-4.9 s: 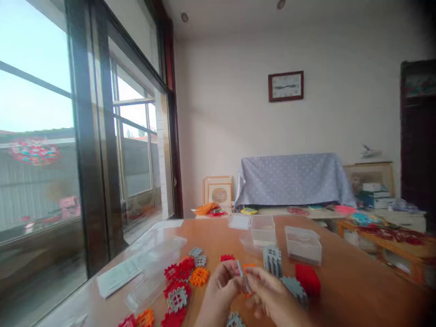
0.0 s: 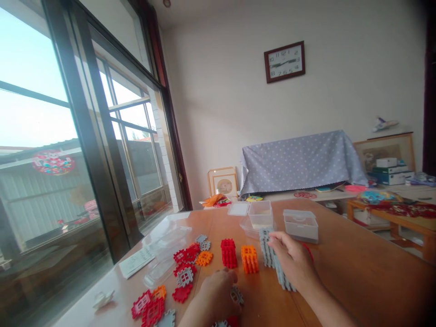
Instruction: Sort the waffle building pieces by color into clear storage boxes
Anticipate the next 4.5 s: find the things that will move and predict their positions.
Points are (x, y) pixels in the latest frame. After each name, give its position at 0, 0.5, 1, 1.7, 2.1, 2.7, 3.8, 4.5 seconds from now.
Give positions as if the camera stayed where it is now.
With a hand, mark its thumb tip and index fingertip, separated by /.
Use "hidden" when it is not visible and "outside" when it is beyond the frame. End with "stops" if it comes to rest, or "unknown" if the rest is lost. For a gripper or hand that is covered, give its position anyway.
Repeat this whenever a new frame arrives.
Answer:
gray window waffle piece: (236, 295) (234, 260) (242, 262) (241, 266) (238, 261) (260, 228) (264, 233) (264, 233)
left hand: (238, 314)/(241, 288) (231, 256)/(233, 255) (234, 257)/(237, 259) (236, 261)/(236, 260) (233, 259)/(230, 259) (221, 250)/(220, 251) (195, 242)/(196, 244) (204, 262)/(207, 254)
right hand: (272, 240)/(269, 238) (260, 250)/(256, 240) (251, 275)/(241, 251) (253, 269)/(246, 255) (249, 275)/(239, 250) (265, 232)/(266, 222) (213, 297)/(209, 277) outside/(228, 324)

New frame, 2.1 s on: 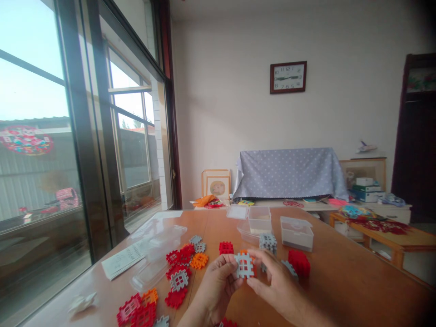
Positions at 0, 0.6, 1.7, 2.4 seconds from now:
gray window waffle piece: (245, 265) (266, 233) (267, 238) (267, 238)
left hand: (239, 263)/(235, 263) (226, 253)/(223, 254) (197, 243)/(196, 245) (202, 264)/(204, 256)
right hand: (255, 281)/(246, 254) (271, 237)/(270, 227) (220, 303)/(214, 281) outside

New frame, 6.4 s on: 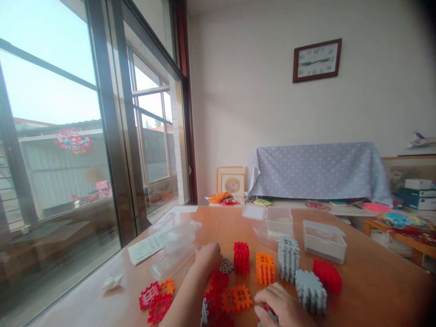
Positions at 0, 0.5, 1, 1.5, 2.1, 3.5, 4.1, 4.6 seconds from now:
gray lattice waffle piece: (226, 266) (228, 268) (229, 271) (231, 267) (225, 260) (262, 279) (268, 283) (267, 270)
left hand: (216, 255)/(218, 255) (224, 267)/(223, 258) (217, 257)/(221, 251) (233, 279)/(228, 264) (224, 267)/(224, 257) (260, 274)/(252, 267) (267, 280)/(262, 274) (265, 272)/(255, 271)
right hand: (261, 309)/(260, 313) (264, 309)/(260, 310) (265, 308)/(260, 308) (265, 307)/(261, 307) (266, 303)/(262, 304) (278, 293)/(268, 272) (276, 278)/(269, 276) (270, 290)/(274, 263)

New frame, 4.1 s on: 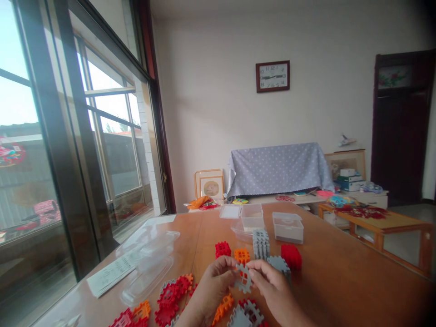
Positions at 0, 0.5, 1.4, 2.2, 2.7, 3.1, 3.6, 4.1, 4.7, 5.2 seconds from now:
gray lattice waffle piece: (243, 278) (242, 266) (263, 229) (259, 232) stops
solid gray waffle piece: (240, 320) hidden hidden hidden (239, 318) (240, 300) (230, 266) (236, 265) (276, 254) (277, 260)
left hand: (242, 275)/(238, 271) (240, 268)/(232, 270) (225, 255)/(224, 263) (225, 256)/(223, 265) outside/(242, 302) outside/(241, 306) (226, 266)/(228, 258) (231, 264)/(233, 256) (235, 265)/(234, 263) (240, 276)/(238, 272)
right hand: (250, 271)/(245, 271) (246, 284)/(248, 258) (268, 235)/(267, 224) (266, 235)/(263, 225) (254, 284)/(252, 285) (251, 305)/(247, 305) (245, 289)/(237, 260) (247, 283)/(241, 252) (283, 262)/(278, 249) (286, 265)/(280, 251)

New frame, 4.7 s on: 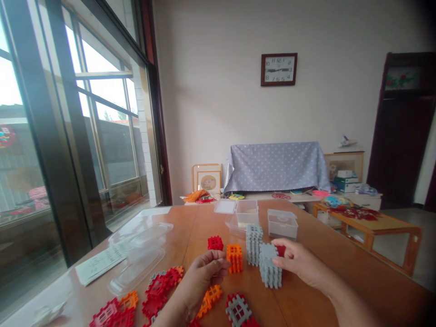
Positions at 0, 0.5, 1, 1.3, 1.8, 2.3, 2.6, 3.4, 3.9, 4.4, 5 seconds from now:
gray window waffle piece: (238, 310) (238, 310) (238, 309) (237, 306) (236, 270) (230, 262) (231, 262) (255, 227) stops
red window waffle piece: hidden hidden hidden hidden (234, 307) (234, 307) (234, 307) (234, 307) (234, 307) (234, 307) (227, 288)
left hand: (226, 260)/(225, 258) (230, 271)/(228, 267) outside/(243, 305) (239, 324)/(239, 302) (237, 274)/(232, 266) (226, 259)/(222, 264) (227, 259)/(222, 264) (220, 251)/(218, 258) (221, 256)/(217, 259) (224, 292)/(229, 288) (228, 294)/(231, 294)
right hand: (275, 259)/(271, 245) (277, 262)/(273, 248) (257, 307)/(256, 300) (252, 314)/(255, 312) (241, 267)/(243, 269) (243, 278)/(238, 255) (243, 278)/(236, 257) (261, 231)/(260, 223) (260, 240)/(258, 243) (243, 326)/(239, 306) (238, 285)/(239, 299)

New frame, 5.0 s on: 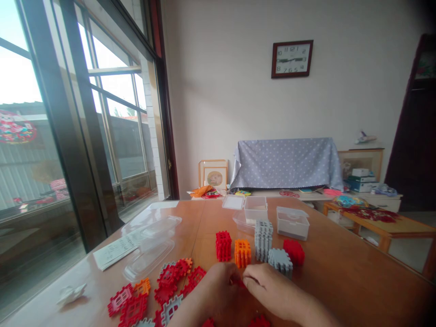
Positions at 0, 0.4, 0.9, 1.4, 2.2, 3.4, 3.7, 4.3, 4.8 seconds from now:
red window waffle piece: (238, 282) (236, 255) (236, 254) (226, 234) stops
orange lattice waffle piece: (219, 289) (219, 289) (219, 289) (219, 289) (219, 289) (224, 281) (225, 282) (236, 259) (242, 252)
left hand: (238, 288)/(240, 288) (232, 254)/(226, 254) (230, 256)/(224, 256) (209, 239)/(208, 243) (205, 234)/(216, 235) (221, 296)/(225, 277) (220, 294)/(225, 278) (229, 273)/(237, 250) (230, 262)/(229, 256)
right hand: (247, 280)/(248, 293) (245, 269)/(243, 242) (239, 262)/(238, 241) (230, 240)/(231, 227) (233, 235)/(228, 225) outside/(225, 323) outside/(227, 310) (244, 263)/(246, 274) (250, 253)/(252, 265)

